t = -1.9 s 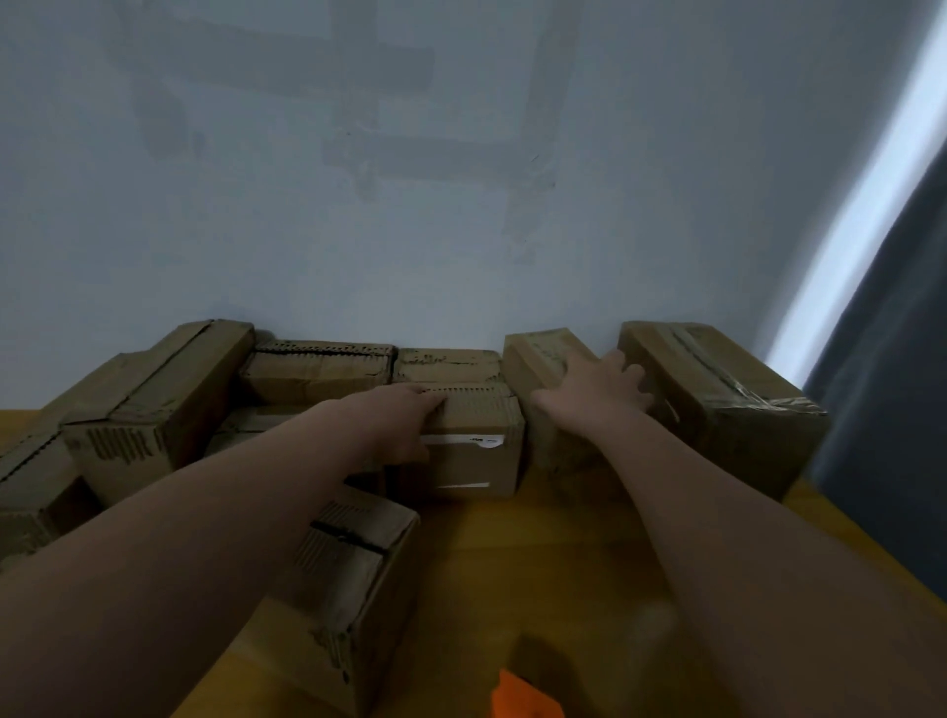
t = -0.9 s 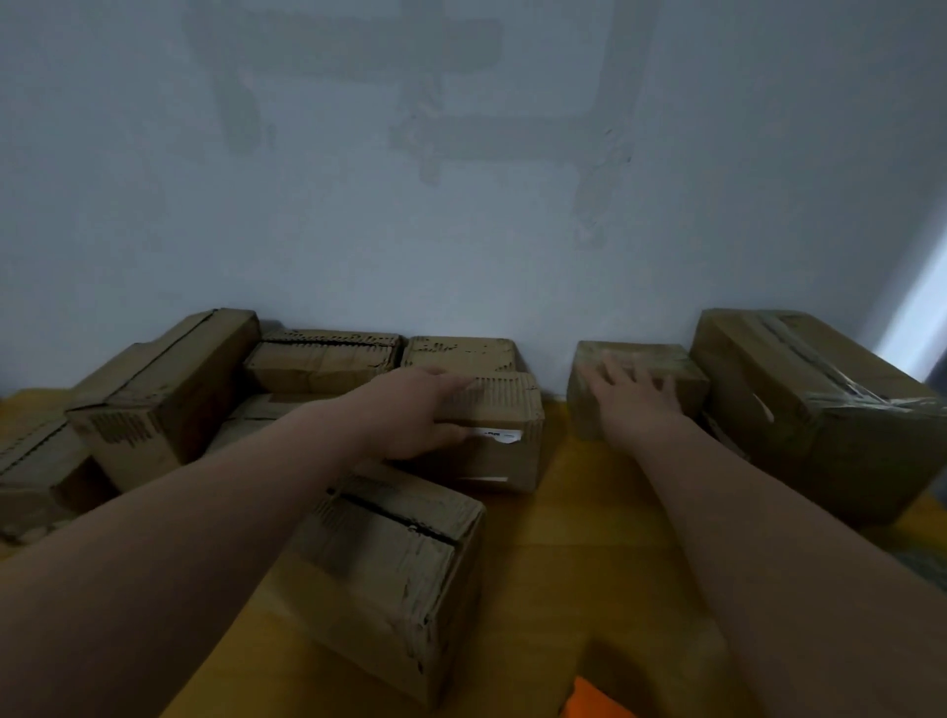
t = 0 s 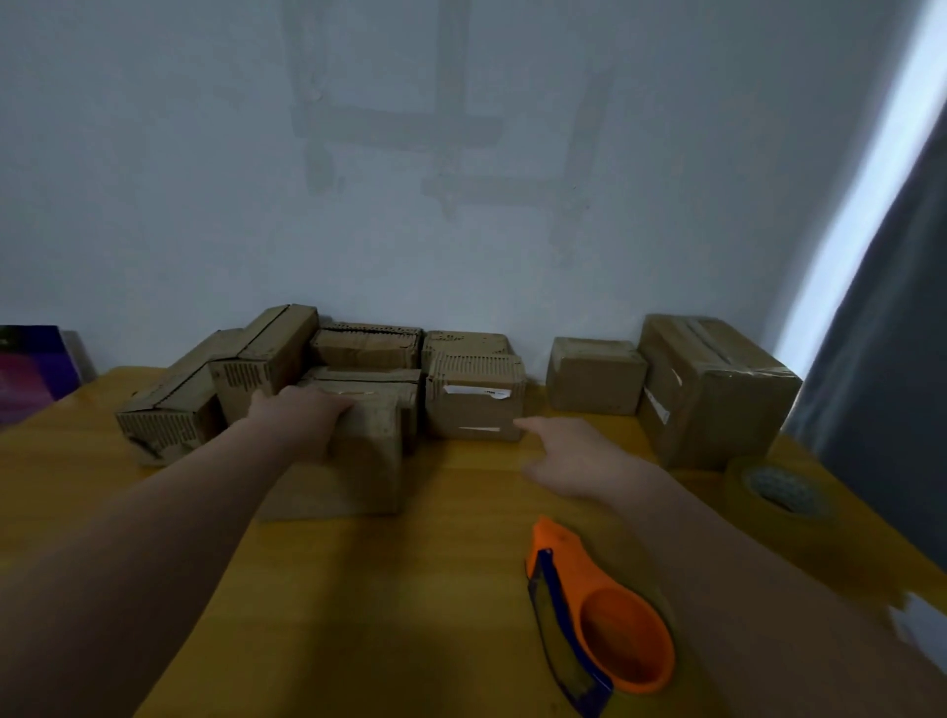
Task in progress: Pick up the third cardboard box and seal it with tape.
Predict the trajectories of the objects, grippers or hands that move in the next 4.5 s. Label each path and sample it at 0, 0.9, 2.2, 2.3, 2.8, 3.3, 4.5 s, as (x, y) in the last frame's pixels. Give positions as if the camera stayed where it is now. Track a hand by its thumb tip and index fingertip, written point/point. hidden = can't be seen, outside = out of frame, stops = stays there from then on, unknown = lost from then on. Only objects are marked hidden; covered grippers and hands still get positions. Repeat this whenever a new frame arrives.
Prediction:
small cardboard box with torn white label: (475, 397) (490, 406) (502, 645) stops
orange and blue tape dispenser: (595, 617) (595, 617) (612, 430) (592, 426) (550, 467) (561, 474) (606, 509)
left hand: (326, 451)/(357, 400) (486, 420)/(468, 356) (489, 631)/(526, 534) (485, 635)/(521, 547) (470, 647)/(481, 545) (424, 474)/(452, 518) (397, 558)/(396, 594)
right hand: (532, 462)/(510, 410) (551, 445)/(536, 411) (610, 448)/(659, 415) (586, 476)/(623, 410) (555, 532)/(548, 449) (575, 559)/(552, 455) (604, 538)/(551, 485)

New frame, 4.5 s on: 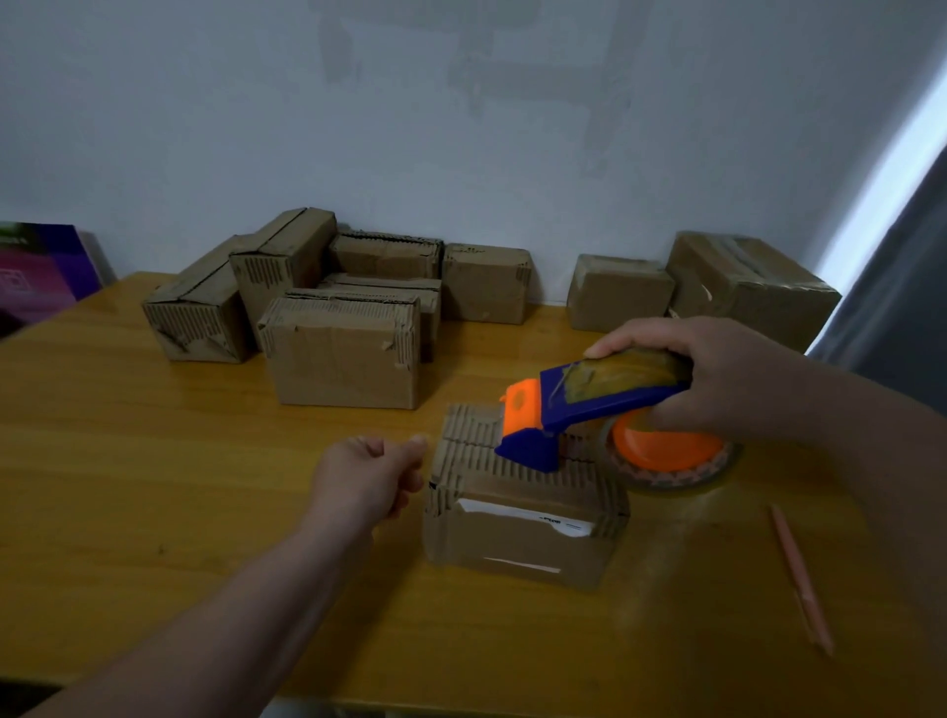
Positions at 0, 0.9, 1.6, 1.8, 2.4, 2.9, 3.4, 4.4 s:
small cardboard box with torn white label: (522, 503) (529, 498) (483, 492) (482, 493) (496, 491) (479, 482) stops
orange and blue tape dispenser: (621, 415) (624, 411) (577, 405) (599, 420) (634, 447) (611, 445) (602, 448) (639, 462)
left hand: (421, 435)/(420, 466) (520, 493)/(470, 395) (489, 483)/(513, 410) (485, 490)/(511, 402) (498, 484)/(470, 379) (531, 502)/(510, 385) (508, 510)/(514, 388) (505, 508)/(523, 396)
right hand: (629, 412)/(581, 356) (627, 417)/(598, 351) (586, 407)/(546, 340) (622, 435)/(583, 360) (651, 474)/(618, 390) (630, 477)/(610, 396) (631, 476)/(594, 387) (679, 507)/(635, 396)

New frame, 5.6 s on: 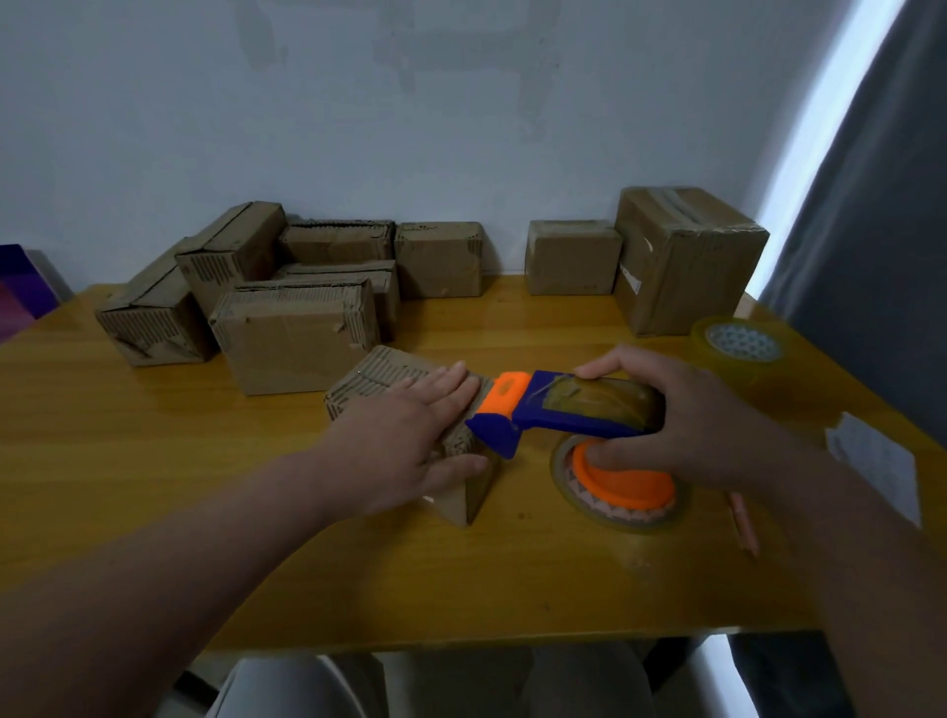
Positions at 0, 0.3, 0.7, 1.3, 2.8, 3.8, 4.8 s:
small cardboard box with torn white label: (417, 432) (401, 419) (404, 423) (405, 425) (446, 420) (443, 408) (443, 408)
orange and blue tape dispenser: (583, 432) (542, 438) (552, 430) (609, 468) (585, 429) (587, 361) (601, 397)
left hand: (486, 466)/(488, 365) (448, 450)/(472, 365) (450, 450)/(467, 382) (454, 452)/(469, 369) (436, 456)/(487, 383) (449, 300)/(438, 300) (374, 382)/(370, 400)
right hand: (574, 460)/(563, 377) (529, 460)/(530, 379) (553, 385)/(542, 360) (579, 418)/(570, 402) (556, 390)/(585, 385) (596, 401)/(605, 302) (633, 430)/(572, 332)

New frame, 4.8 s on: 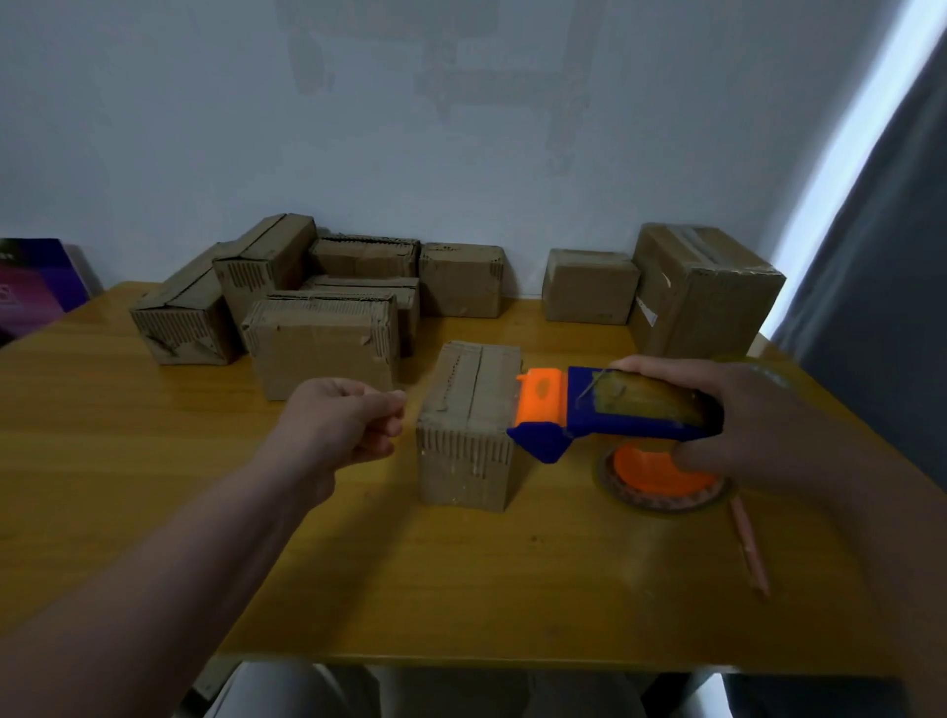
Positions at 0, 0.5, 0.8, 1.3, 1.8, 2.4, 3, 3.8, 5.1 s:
small cardboard box with torn white label: (469, 425) (469, 425) (469, 425) (465, 425) (448, 420) (452, 418) (453, 418) (458, 411) (457, 419)
orange and blue tape dispenser: (624, 426) (604, 442) (601, 454) (592, 463) (551, 481) (542, 482) (555, 467) (572, 495) (586, 519)
left hand: (403, 397)/(398, 414) (406, 412)/(403, 439) (412, 421)/(413, 448) (420, 434)/(411, 376) (428, 459)/(394, 352) (445, 479)/(466, 359) (454, 485)/(488, 393) (444, 448)/(493, 381) (445, 443)/(493, 379)
right hand: (653, 461)/(600, 362) (627, 471)/(587, 383) (631, 498)/(592, 390) (607, 511)/(587, 400) (567, 517)/(556, 419) (555, 512)/(552, 420) (550, 509)/(548, 399) (577, 516)/(540, 437) (541, 496)/(554, 482)

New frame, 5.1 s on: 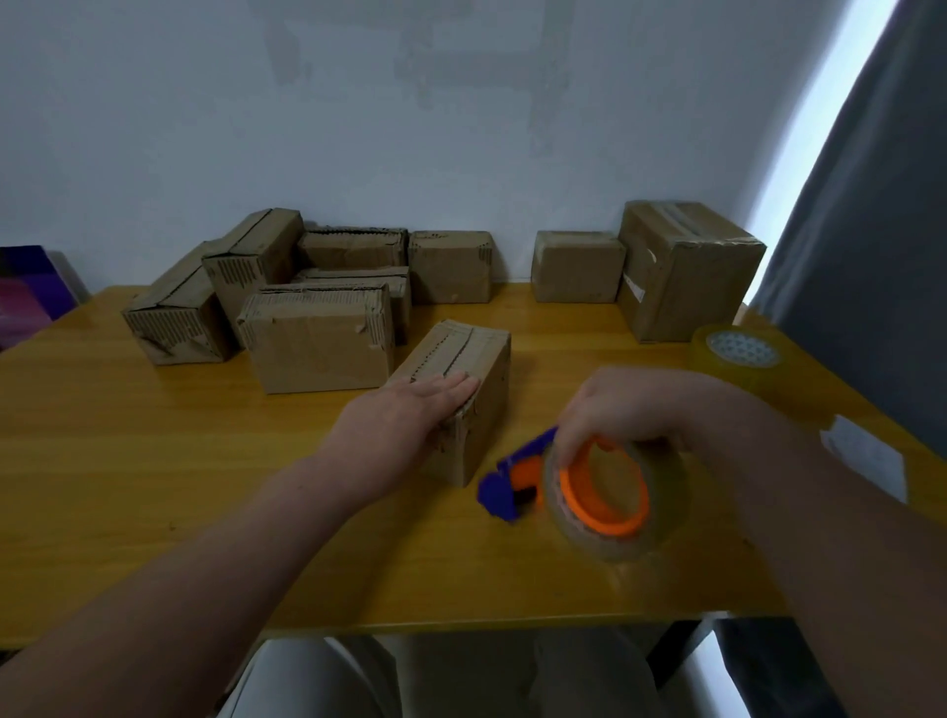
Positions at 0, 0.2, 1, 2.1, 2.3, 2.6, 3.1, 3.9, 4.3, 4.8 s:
small cardboard box with torn white label: (456, 397) (454, 396) (431, 426) (433, 413) (435, 412) (439, 417) (442, 418) (427, 417) (436, 417) (435, 419)
orange and blue tape dispenser: (584, 481) (582, 472) (571, 442) stops
left hand: (446, 421)/(488, 356) (444, 420)/(484, 361) (464, 300)/(479, 310) (443, 359)/(479, 336) (423, 370)/(474, 350) (413, 381)/(462, 365) (418, 378)/(465, 365) (422, 350)/(426, 338) (440, 339)/(442, 305) (435, 346)/(459, 320)
right hand: (541, 462)/(553, 450) (548, 459)/(544, 431) (521, 370)/(533, 321) (502, 361)/(503, 328) (488, 356)/(487, 333) (480, 357)/(467, 359) (467, 341)/(475, 362) (426, 381)/(442, 345) (419, 413)/(438, 341) (411, 436)/(438, 351)

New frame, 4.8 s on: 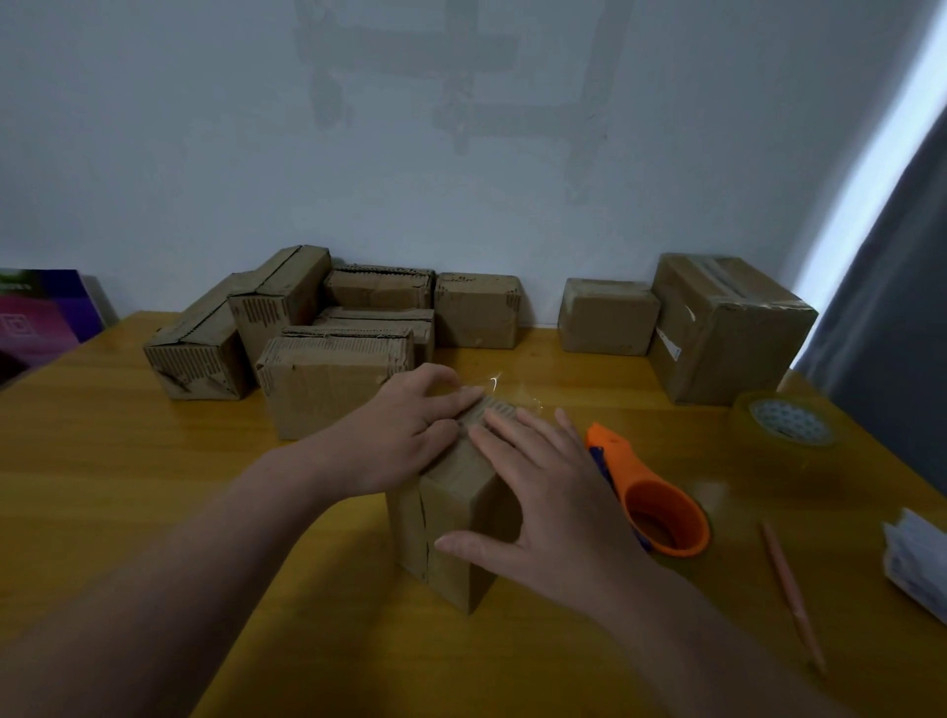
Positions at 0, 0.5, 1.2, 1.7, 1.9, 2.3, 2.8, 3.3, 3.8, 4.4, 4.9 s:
small cardboard box with torn white label: (459, 500) (470, 503) (460, 504) (465, 513) (473, 515) (479, 519) (486, 480) (471, 485) (490, 469) (516, 477) (516, 477)
orange and blue tape dispenser: (647, 494) (647, 494) (647, 494) (647, 494) (647, 494) (647, 494) (616, 471) (593, 467) (622, 433) (633, 418) (622, 453)
left hand: (463, 418)/(489, 384) (474, 433)/(499, 426) (475, 433)/(470, 448) (480, 431)/(471, 449) (490, 434)/(474, 451) (529, 478)/(481, 440) (466, 476)/(457, 351) (412, 462)/(435, 402) (508, 491)/(525, 423) (494, 367)/(503, 380) (492, 423)/(505, 425)
right hand: (433, 530)/(465, 422) (499, 495)/(537, 375) (492, 535)/(452, 385) (502, 550)/(473, 397) (520, 553)/(494, 414) (573, 471)/(575, 439) (633, 455)/(626, 414) (572, 448)/(614, 409) (622, 454)/(652, 398) (661, 455)/(656, 375) (653, 503)/(622, 384)

